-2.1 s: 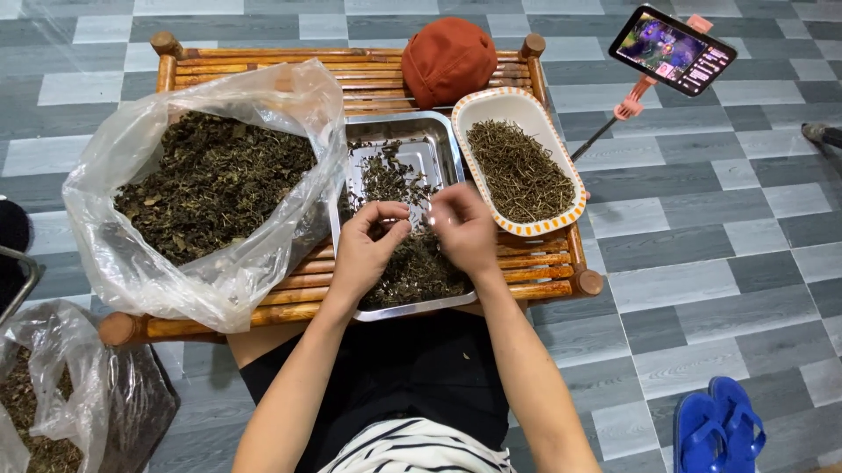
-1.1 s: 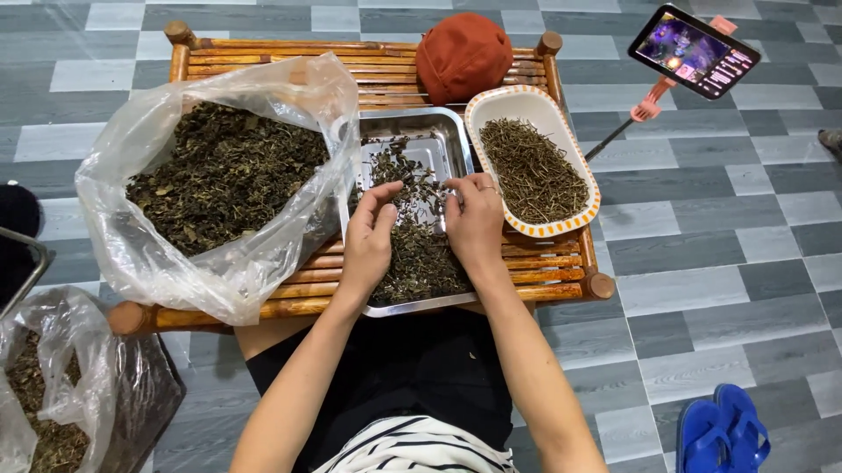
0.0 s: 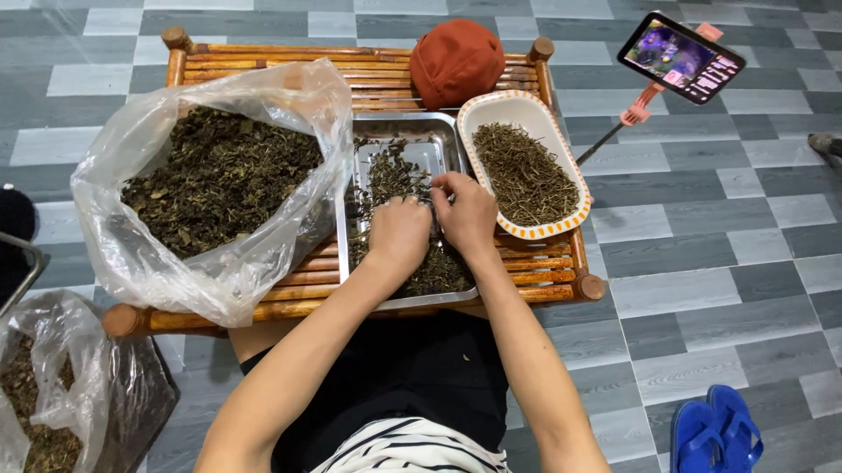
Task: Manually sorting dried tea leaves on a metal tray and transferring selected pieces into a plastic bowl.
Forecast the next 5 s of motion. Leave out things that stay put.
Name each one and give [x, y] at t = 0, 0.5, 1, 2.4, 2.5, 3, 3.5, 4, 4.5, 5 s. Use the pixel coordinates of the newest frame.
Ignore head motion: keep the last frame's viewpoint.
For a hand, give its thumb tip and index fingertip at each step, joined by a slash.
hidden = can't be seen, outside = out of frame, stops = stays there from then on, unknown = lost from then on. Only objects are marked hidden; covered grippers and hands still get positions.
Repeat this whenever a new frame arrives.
left hand: [420, 227]/[418, 220] [417, 260]/[409, 258] [410, 244]/[408, 241] [413, 232]/[413, 222] [414, 231]/[413, 223] [433, 249]/[424, 216] [428, 255]/[418, 218] [422, 251]/[411, 226] [420, 245]/[412, 224] [411, 229]/[415, 215]
right hand: [433, 191]/[432, 186] [431, 204]/[426, 203] [419, 228]/[412, 225] [423, 219]/[419, 224] [421, 222]/[418, 224] [483, 185]/[479, 185] [452, 190]/[447, 179] [433, 206]/[437, 197] [432, 200]/[435, 202] [431, 209]/[428, 222]

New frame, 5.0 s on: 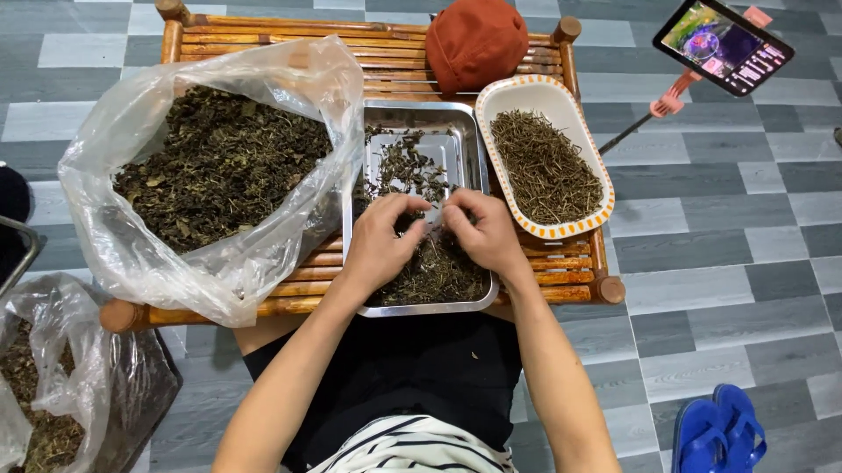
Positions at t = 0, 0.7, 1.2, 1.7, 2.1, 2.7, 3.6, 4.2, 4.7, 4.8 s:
handful of dried tea leaves: hidden hidden hidden hidden hidden hidden [424, 253] [407, 246] [416, 207] [415, 220]
left hand: [425, 225]/[430, 211] [431, 248]/[427, 205] [429, 247]/[427, 205] [428, 246]/[425, 206] [429, 245]/[429, 205] [440, 249]/[439, 228] [418, 260]/[425, 220] [395, 223]/[392, 195] [374, 212]/[401, 218] [379, 212]/[408, 215]
right hand: [447, 205]/[443, 218] [445, 200]/[447, 199] [447, 198]/[454, 200] [435, 213]/[446, 210] [453, 215]/[458, 211] [489, 176]/[494, 165] [423, 291]/[433, 204] [394, 256]/[401, 228] [398, 217]/[403, 211] [405, 214]/[395, 201]

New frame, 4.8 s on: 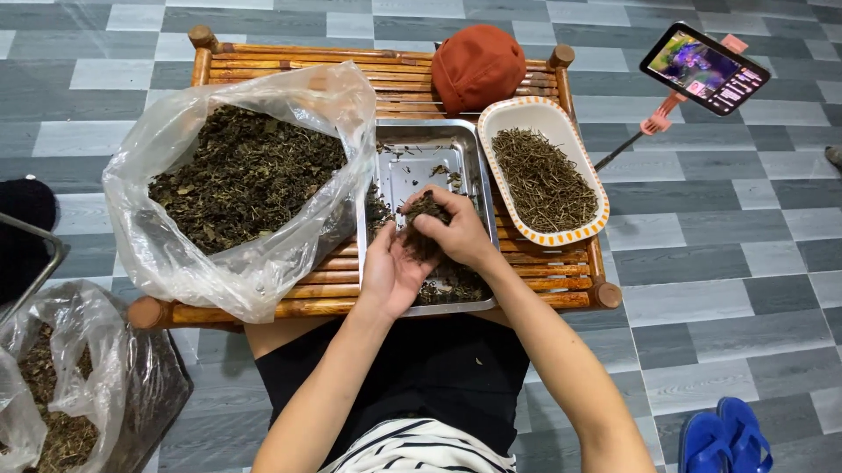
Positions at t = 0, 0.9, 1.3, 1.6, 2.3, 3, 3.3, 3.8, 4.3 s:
handful of dried tea leaves: [424, 226] [419, 242] [416, 245] [414, 250] stops
right hand: [414, 220]/[404, 208] [444, 238]/[422, 223] [438, 242]/[412, 212] [435, 235]/[412, 220] [453, 206]/[430, 200] [441, 233]/[426, 226] [438, 229]/[430, 229] [498, 191]/[486, 193] [447, 214]/[440, 209]

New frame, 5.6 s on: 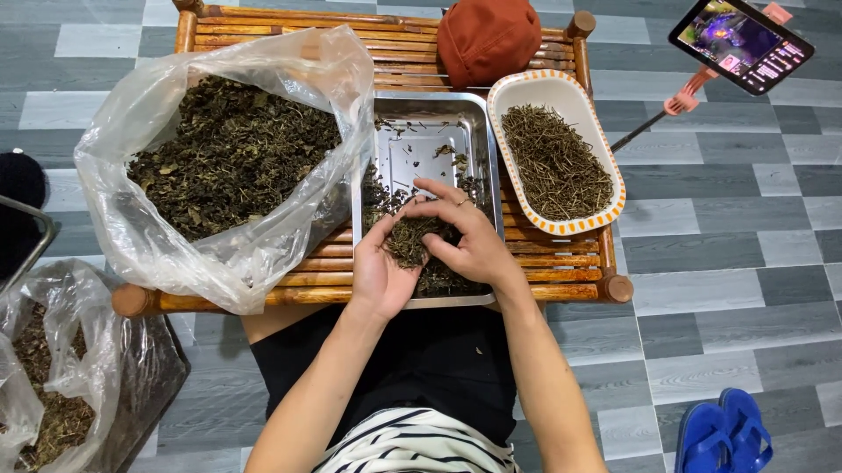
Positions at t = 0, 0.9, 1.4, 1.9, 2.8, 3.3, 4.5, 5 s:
left hand: [386, 214]/[413, 198] [388, 215]/[413, 208] [385, 215]/[409, 211] [386, 213]/[419, 201] [386, 213]/[419, 202] [412, 222]/[421, 208] [410, 217]/[414, 212] [387, 214]/[408, 202]
right hand: [427, 237]/[408, 214] [417, 236]/[413, 234] [419, 237]/[414, 236] [439, 209]/[435, 219] [431, 209]/[431, 218] [427, 224]/[429, 231] [546, 155]/[513, 146] [433, 231]/[415, 211]

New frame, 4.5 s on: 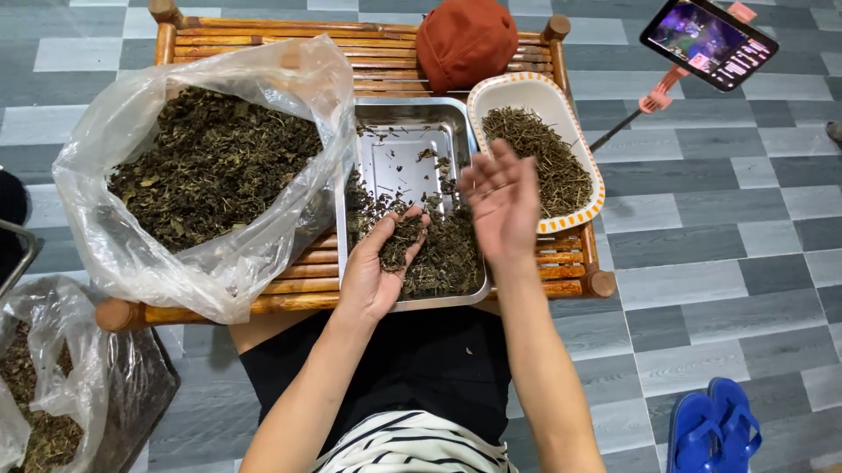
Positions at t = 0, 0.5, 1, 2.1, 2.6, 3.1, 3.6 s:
left hand: [394, 221]/[398, 216] [372, 218]/[393, 206] stops
right hand: [524, 156]/[493, 148] [418, 233]/[398, 214] [400, 239]/[394, 231] [410, 218]/[411, 223] [413, 213]/[411, 215] [419, 215]/[406, 216] [411, 228]/[399, 225]

